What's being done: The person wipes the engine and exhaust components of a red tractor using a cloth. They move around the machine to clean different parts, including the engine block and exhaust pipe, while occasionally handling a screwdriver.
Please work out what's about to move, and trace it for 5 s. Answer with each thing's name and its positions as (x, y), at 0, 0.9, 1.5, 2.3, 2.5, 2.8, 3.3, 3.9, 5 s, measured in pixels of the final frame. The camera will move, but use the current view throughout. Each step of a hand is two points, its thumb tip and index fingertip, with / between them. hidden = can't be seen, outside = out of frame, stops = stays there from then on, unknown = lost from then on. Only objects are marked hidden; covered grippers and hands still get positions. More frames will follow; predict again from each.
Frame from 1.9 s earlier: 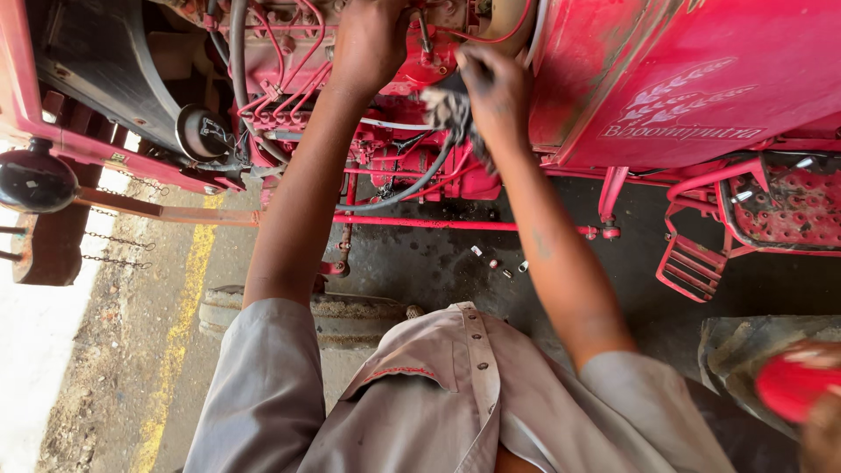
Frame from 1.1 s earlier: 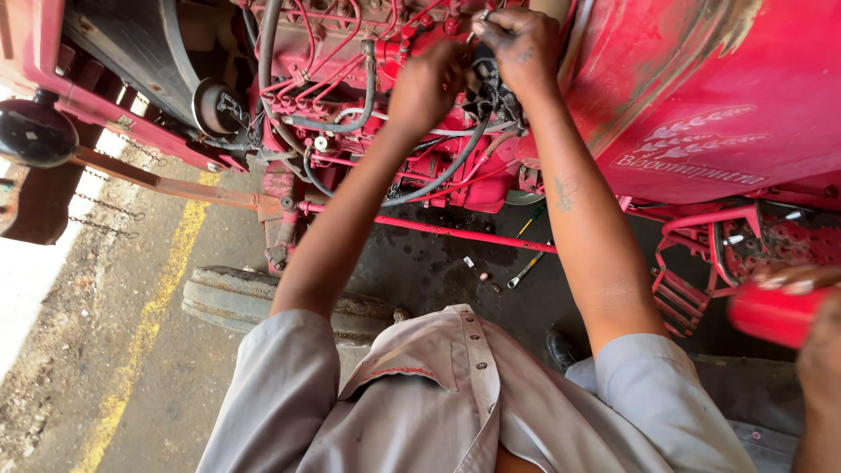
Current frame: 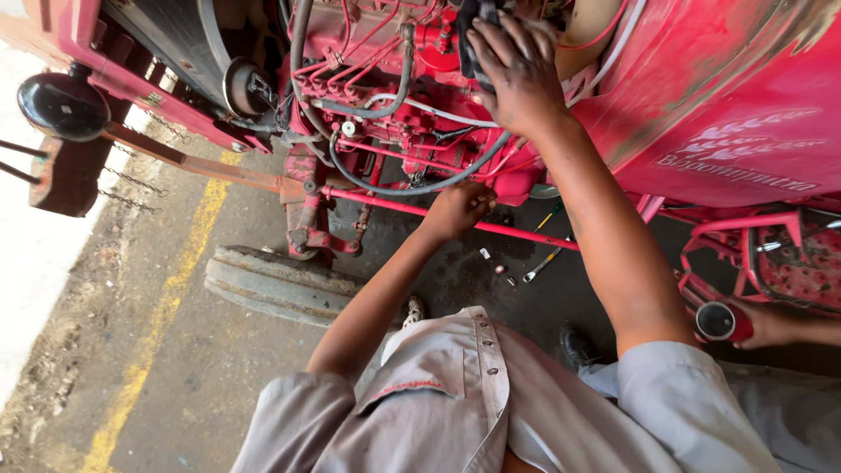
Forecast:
black and grey cloth: (476, 33) (460, 38) (427, 51) (450, 227) (442, 236) (451, 223) (442, 235) (504, 270) (441, 220)
left hand: (488, 208)/(489, 199) (432, 249)/(431, 244) (432, 242)/(430, 240) (449, 240)/(440, 217) (435, 232)/(431, 230) (448, 243)/(451, 233) (435, 239)/(429, 216) (495, 273)/(491, 268) (459, 243)/(454, 236)
right hand: (484, 88)/(477, 41) (442, 81)/(439, 61) (424, 94)/(409, 76) (457, 231)/(454, 224) (448, 240)/(445, 229) (457, 231)/(457, 227) (446, 231)/(438, 229) (506, 272)/(506, 268) (442, 235)/(444, 221)

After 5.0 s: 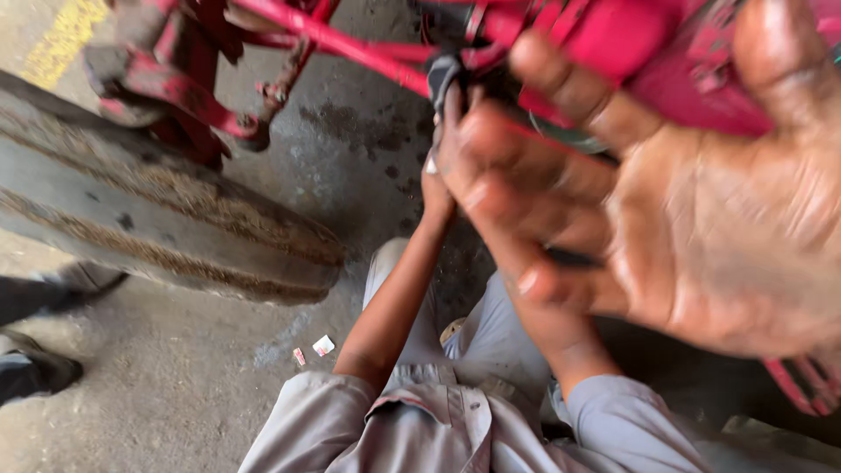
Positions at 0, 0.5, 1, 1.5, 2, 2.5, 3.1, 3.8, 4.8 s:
black and grey cloth: (444, 81) (447, 77) (451, 78) (450, 85) (473, 99) (491, 218) (522, 216) (507, 208) (502, 222)
left hand: (460, 158)/(454, 144) (454, 201)/(458, 192) (451, 223)/(458, 217) (477, 263)/(474, 257) (472, 242)/(475, 234) (483, 206)/(484, 194) (528, 199)/(527, 205) (507, 195)/(508, 195) (500, 205)/(500, 207)
right hand: (438, 120)/(450, 84) (437, 118)/(458, 80) (439, 118)/(464, 81) (438, 124)/(465, 87) (477, 155)/(486, 125) (495, 218)/(497, 212) (536, 209)/(534, 199) (565, 189)/(563, 189) (559, 186)/(555, 187)

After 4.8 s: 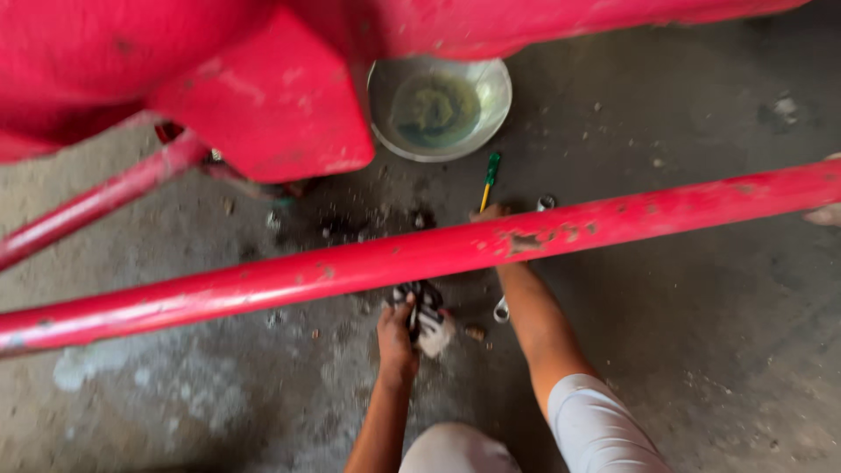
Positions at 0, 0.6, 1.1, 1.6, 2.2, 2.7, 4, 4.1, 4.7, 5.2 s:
black and grey cloth: (426, 317) (428, 296) (406, 312) outside hidden hidden hidden hidden hidden hidden
green-handled screwdriver with yellow shaft: (489, 184) (393, 235) (365, 269) outside hidden hidden hidden hidden hidden hidden
left hand: (408, 297)/(410, 297) (396, 257)/(410, 250) (341, 297)/(387, 277) outside unknown
right hand: (478, 206)/(475, 210) (439, 287)/(428, 286) (426, 324)/(411, 327) outside unknown

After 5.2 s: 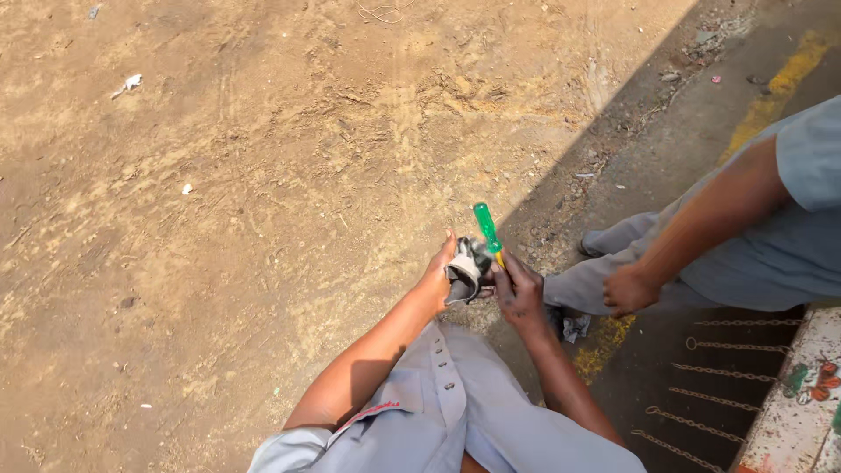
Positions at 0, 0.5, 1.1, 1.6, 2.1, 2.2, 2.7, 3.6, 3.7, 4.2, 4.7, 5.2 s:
black and grey cloth: (465, 269) (549, 72) outside outside outside outside outside outside outside outside outside hidden
green-handled screwdriver with yellow shaft: (491, 239) (617, 8) outside outside outside outside outside outside outside outside outside hidden
left hand: (448, 232)/(476, 245) (566, 52)/(559, 70) outside outside outside outside outside outside outside outside outside unknown
right hand: (501, 267)/(501, 250) (597, 23)/(603, 16) (740, 5)/outside outside outside outside outside outside outside outside outside unknown

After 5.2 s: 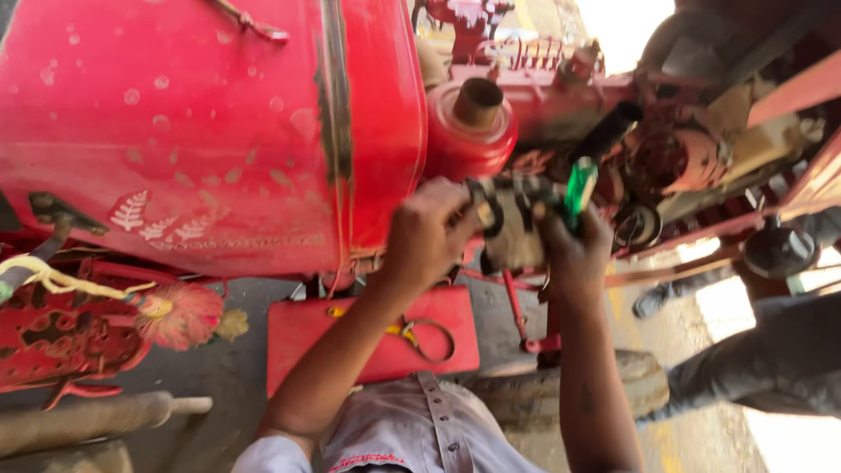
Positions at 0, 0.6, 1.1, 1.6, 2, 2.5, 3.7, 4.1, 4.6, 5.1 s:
black and grey cloth: (510, 223) (508, 83) (512, 81) (500, 81) (489, 70) (502, 63) hidden hidden hidden hidden
green-handled screwdriver with yellow shaft: (577, 194) outside outside (538, 8) (507, 18) (510, 38) hidden (506, 47) (499, 47) (494, 47)
left hand: (485, 210)/(477, 198) (473, 102)/(476, 81) (473, 112)/(507, 79) (472, 107)/(474, 68) (476, 100)/(477, 67) (473, 71)/(483, 40) (446, 173)/(478, 167) (448, 177)/(475, 169) (438, 175)/(468, 167) (440, 177)/(468, 169)
right hand: (541, 215)/(545, 199) outside outside outside (494, 2)/(490, 15) outside (473, 46)/(494, 52) (515, 4)/(524, 9) (472, 69)/(500, 65) (497, 43)/(505, 18)

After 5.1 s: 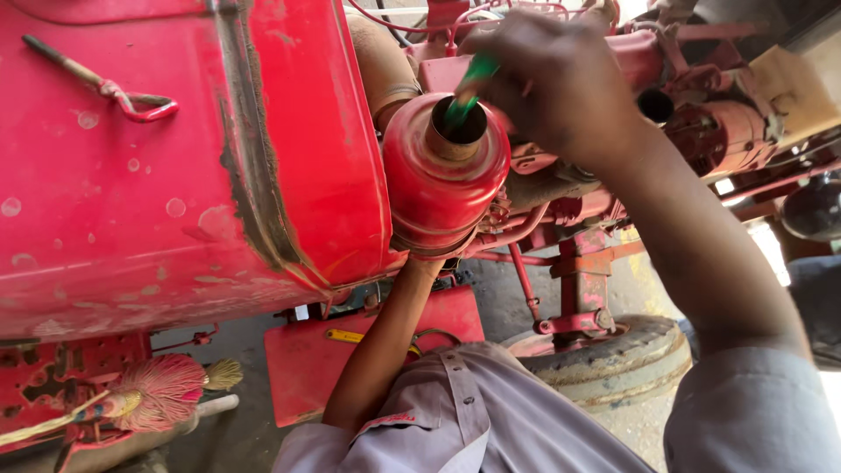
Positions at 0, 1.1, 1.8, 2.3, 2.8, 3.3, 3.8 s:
green-handled screwdriver with yellow shaft: (467, 95) (470, 103) hidden hidden (487, 99) (645, 255) (613, 309)
left hand: (428, 196)/(460, 185) (421, 199)/(457, 186) (418, 215)/(441, 197) (426, 212)/(454, 204) (437, 197)/(466, 191) (418, 222)/(427, 205) (422, 244)/(419, 226)
right hand: (471, 88)/(479, 55) (465, 104)/(469, 86) (462, 133)/(459, 130) (465, 142)/(469, 138) (585, 77)/(589, 55) (740, 283)/(715, 273) (662, 312)/(668, 300)

